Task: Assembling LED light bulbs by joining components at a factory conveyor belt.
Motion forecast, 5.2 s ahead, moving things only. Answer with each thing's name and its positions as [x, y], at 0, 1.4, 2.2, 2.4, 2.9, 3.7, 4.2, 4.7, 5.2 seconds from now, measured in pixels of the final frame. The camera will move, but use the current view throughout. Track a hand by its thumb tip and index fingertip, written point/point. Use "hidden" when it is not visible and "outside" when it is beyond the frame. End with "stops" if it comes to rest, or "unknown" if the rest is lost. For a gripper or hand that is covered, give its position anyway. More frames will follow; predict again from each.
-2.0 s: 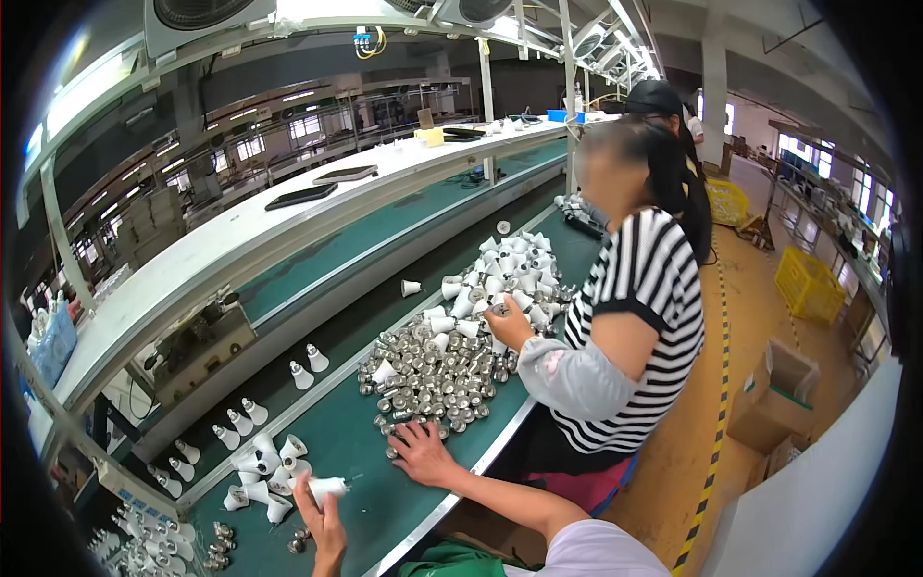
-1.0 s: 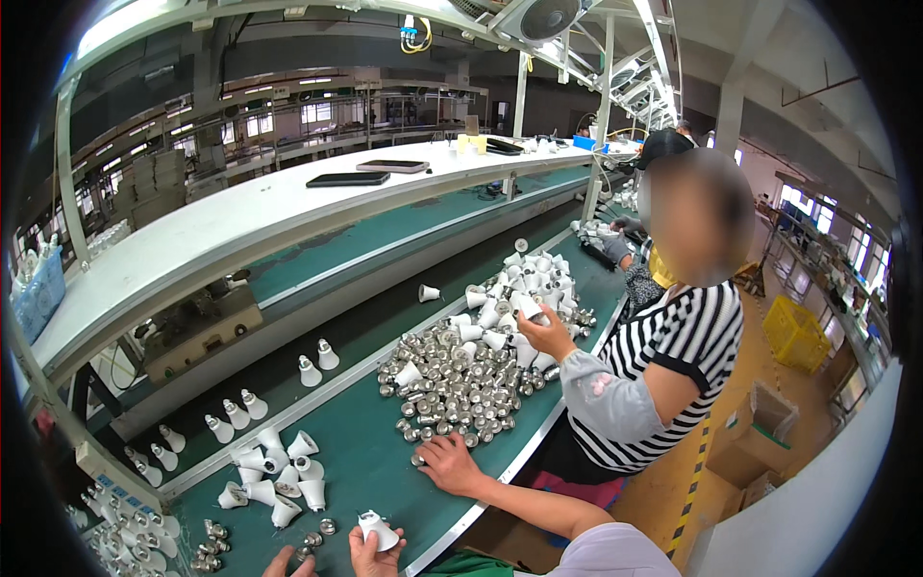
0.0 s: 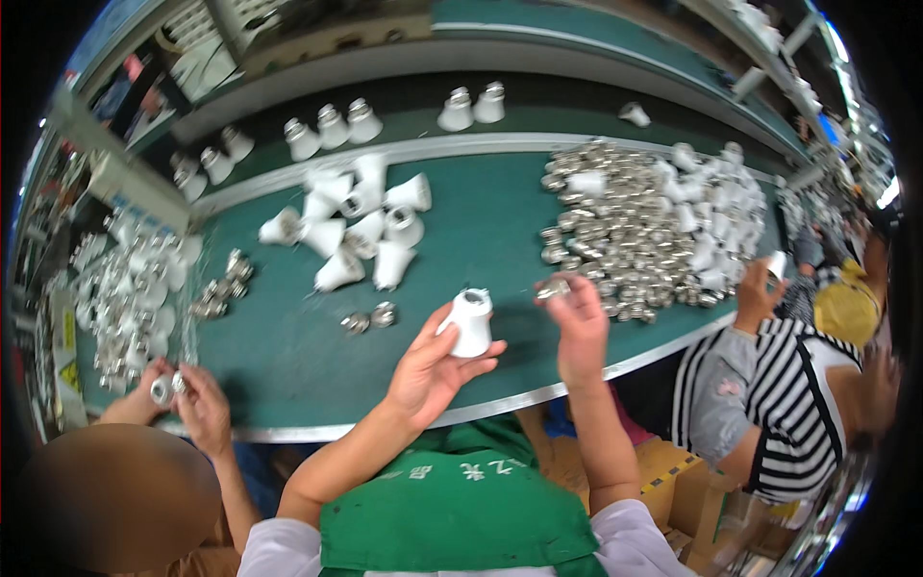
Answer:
white bulb housing: [469, 323] [461, 374] [464, 375] [462, 379] [447, 374] [468, 407] [454, 382] [447, 432] [440, 366]
silver screw cap: [551, 290] [481, 359] [524, 384] [522, 389] [518, 356] [493, 375] [489, 390] [474, 429] [475, 357]
left hand: [452, 327]/[466, 301] [438, 346]/[464, 356] [439, 385]/[451, 345] [448, 400]/[453, 352] [431, 390]/[431, 354] [479, 421]/[472, 381] [430, 359]/[447, 358] [420, 420]/[438, 413] [405, 346]/[440, 348]
right hand: [553, 298]/[555, 276] [483, 373]/[476, 375] [494, 378]/[491, 372] [496, 383]/[497, 381] [513, 368]/[517, 334] [503, 371]/[500, 351] [484, 414]/[489, 369] [471, 446]/[473, 403] [472, 386]/[477, 340]

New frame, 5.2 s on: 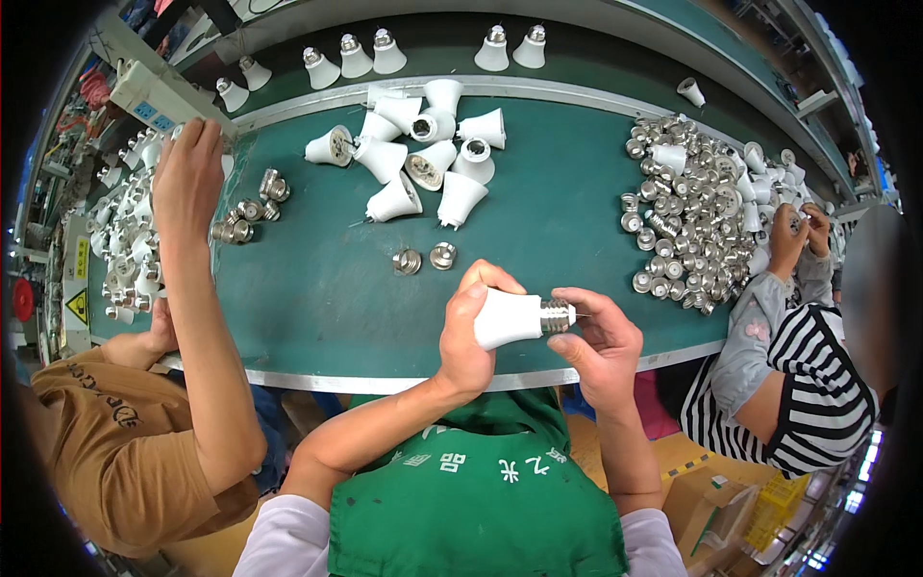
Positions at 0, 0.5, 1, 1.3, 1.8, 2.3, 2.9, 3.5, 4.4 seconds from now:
white bulb housing: [508, 317] [576, 153] [560, 63] stops
silver screw cap: [557, 314] [618, 134] [569, 46] stops
white bulb housing: [691, 91] [691, 91] [691, 91] [679, 95] [530, 249] [520, 323] [513, 328] [498, 326] [501, 331]
silver screw cap: hidden hidden hidden hidden hidden [647, 286] [581, 328] [589, 356] [554, 355]
left hand: [479, 288]/[513, 297] [522, 324]/[496, 271] [509, 334]/[507, 310] [503, 340]/[509, 320] [490, 308]/[517, 309] [504, 312]/[517, 296] [522, 345]/[518, 304] [505, 361]/[490, 313] [495, 359]/[484, 307]
right hand: [541, 346]/[556, 295] [601, 140]/[609, 131] [621, 64]/[637, 62] [670, 101]/[689, 89] [529, 264]/[523, 234] [640, 300]/[647, 273] [547, 331]/[551, 301] [553, 331]/[550, 324] [543, 323]/[537, 329]

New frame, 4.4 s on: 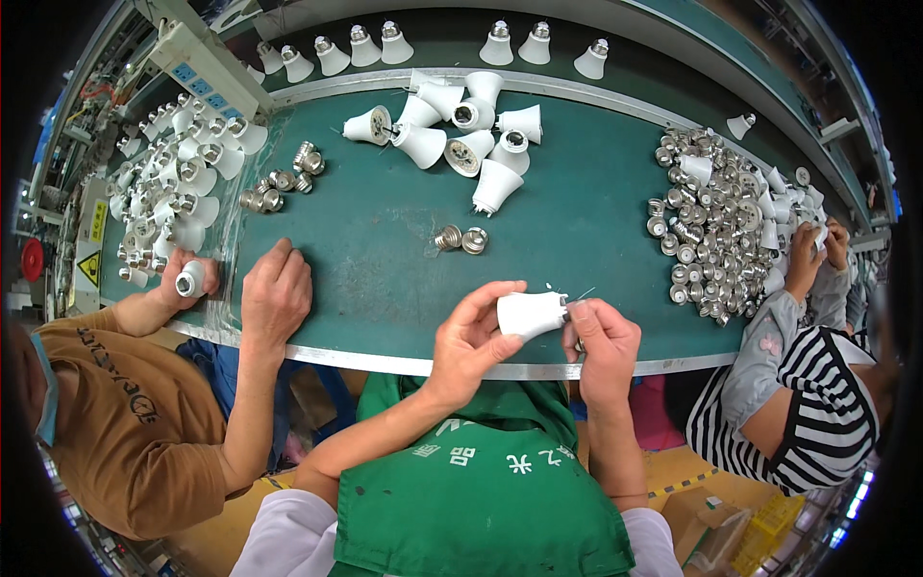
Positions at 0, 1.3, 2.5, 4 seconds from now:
white bulb housing: [531, 313] [533, 327] [530, 348] [509, 360]
silver screw cap: [580, 343] [599, 354] [569, 327] [554, 370]
left hand: [521, 341]/[514, 288] [516, 361]/[520, 304] [520, 366]/[526, 319] [490, 347]/[506, 335]
right hand: [572, 309]/[566, 316] [568, 332]/[572, 332] [563, 337]/[574, 308] [536, 389]/[556, 344]

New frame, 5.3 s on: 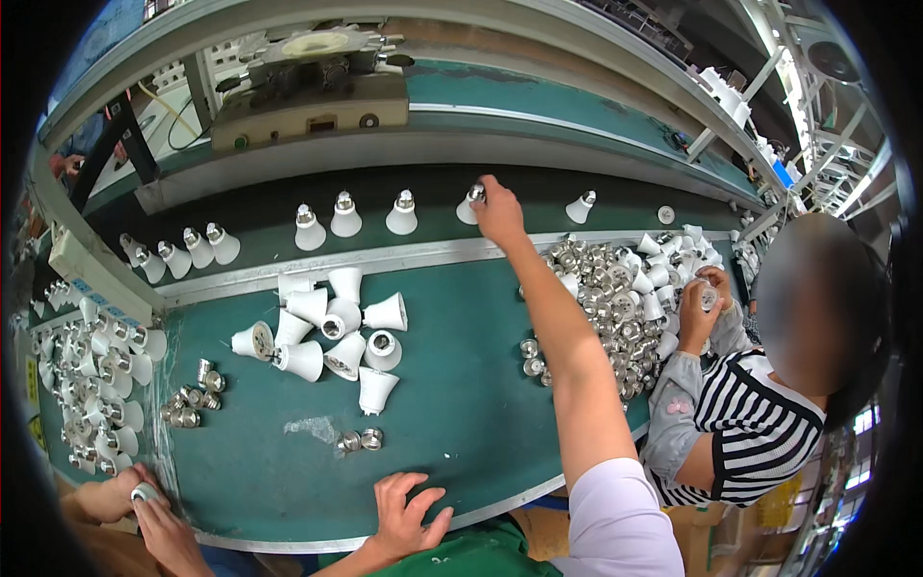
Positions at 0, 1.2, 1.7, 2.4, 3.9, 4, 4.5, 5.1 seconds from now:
white bulb housing: [469, 211] [432, 211] stops
silver screw cap: [477, 192] [438, 192] stops
white bulb housing: [375, 389] [385, 369] [399, 399] [430, 447] [452, 500] [456, 499] [457, 509] [418, 502]
silver screw cap: hidden [492, 348] [479, 345] [494, 445] hidden [512, 495] hidden hidden
left hand: [446, 511]/[437, 493] [407, 416]/[398, 371] [406, 405]/[401, 379] [404, 432]/[428, 418] [460, 510]/[428, 492] [464, 512]/[435, 492] [462, 521]/[439, 483] [429, 514]/[409, 478]
right hand: [476, 200]/[486, 179] [478, 375]/[481, 348] [473, 364]/[475, 337] [461, 477]/[469, 422] [494, 476]/[489, 482] [497, 469]/[492, 482] [506, 490]/[495, 494] [453, 477]/[456, 481]

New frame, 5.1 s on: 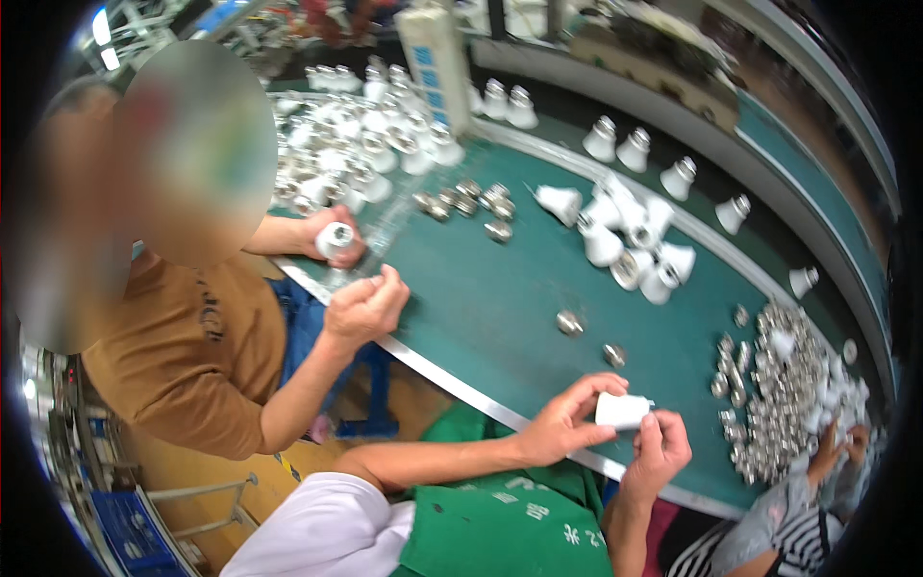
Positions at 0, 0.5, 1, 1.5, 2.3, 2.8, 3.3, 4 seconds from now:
white bulb housing: [622, 411] [631, 408] [623, 398] [623, 413] [603, 418] [614, 453] [604, 412] [607, 420]
silver screw cap: hidden hidden hidden hidden [665, 415] [651, 426] [634, 436] [635, 436]
left hand: [611, 432]/[622, 391] [577, 411]/[594, 357] [621, 416]/[632, 371] [618, 422]/[632, 378] [614, 443]/[615, 391] [631, 469]/[646, 423] [602, 394]/[613, 386] [612, 396]/[620, 393]
right hand: [648, 417]/[645, 424] [661, 410]/[659, 415] [669, 416]/[661, 410] [655, 425]/[659, 427] [655, 422]/[683, 400] [649, 429]/[667, 414] [622, 448]/[645, 420] [623, 446]/[646, 418]

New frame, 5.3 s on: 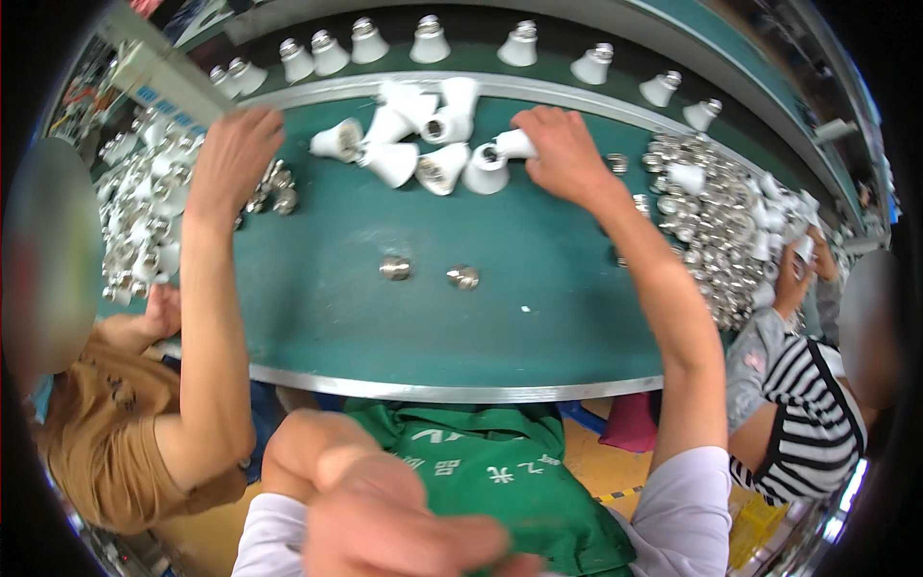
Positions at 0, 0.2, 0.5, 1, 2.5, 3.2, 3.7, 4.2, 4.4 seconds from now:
white bulb housing: [516, 144] [562, 198] [514, 291] [480, 350] [456, 345] [458, 340] [442, 348] [448, 357] [436, 344]
silver screw cap: [463, 277] [463, 277] [463, 277] [463, 277] hidden hidden [515, 378] [525, 376] [541, 362]
left hand: [256, 139]/[273, 123] [496, 348]/[507, 313] [472, 287]/[516, 263] [455, 332]/[484, 327] [413, 334]/[451, 328] [450, 373]/[439, 320] [403, 389]/[421, 312] [426, 401]/[424, 321] [408, 386]/[412, 317]
right hand: [526, 151]/[509, 121] [550, 210]/[552, 177] [513, 305]/[506, 255] [552, 327]/[537, 304] [496, 340]/[492, 346] [491, 335]/[486, 337] [477, 360]/[476, 356] [486, 365]/[488, 360] [515, 360]/[526, 329]

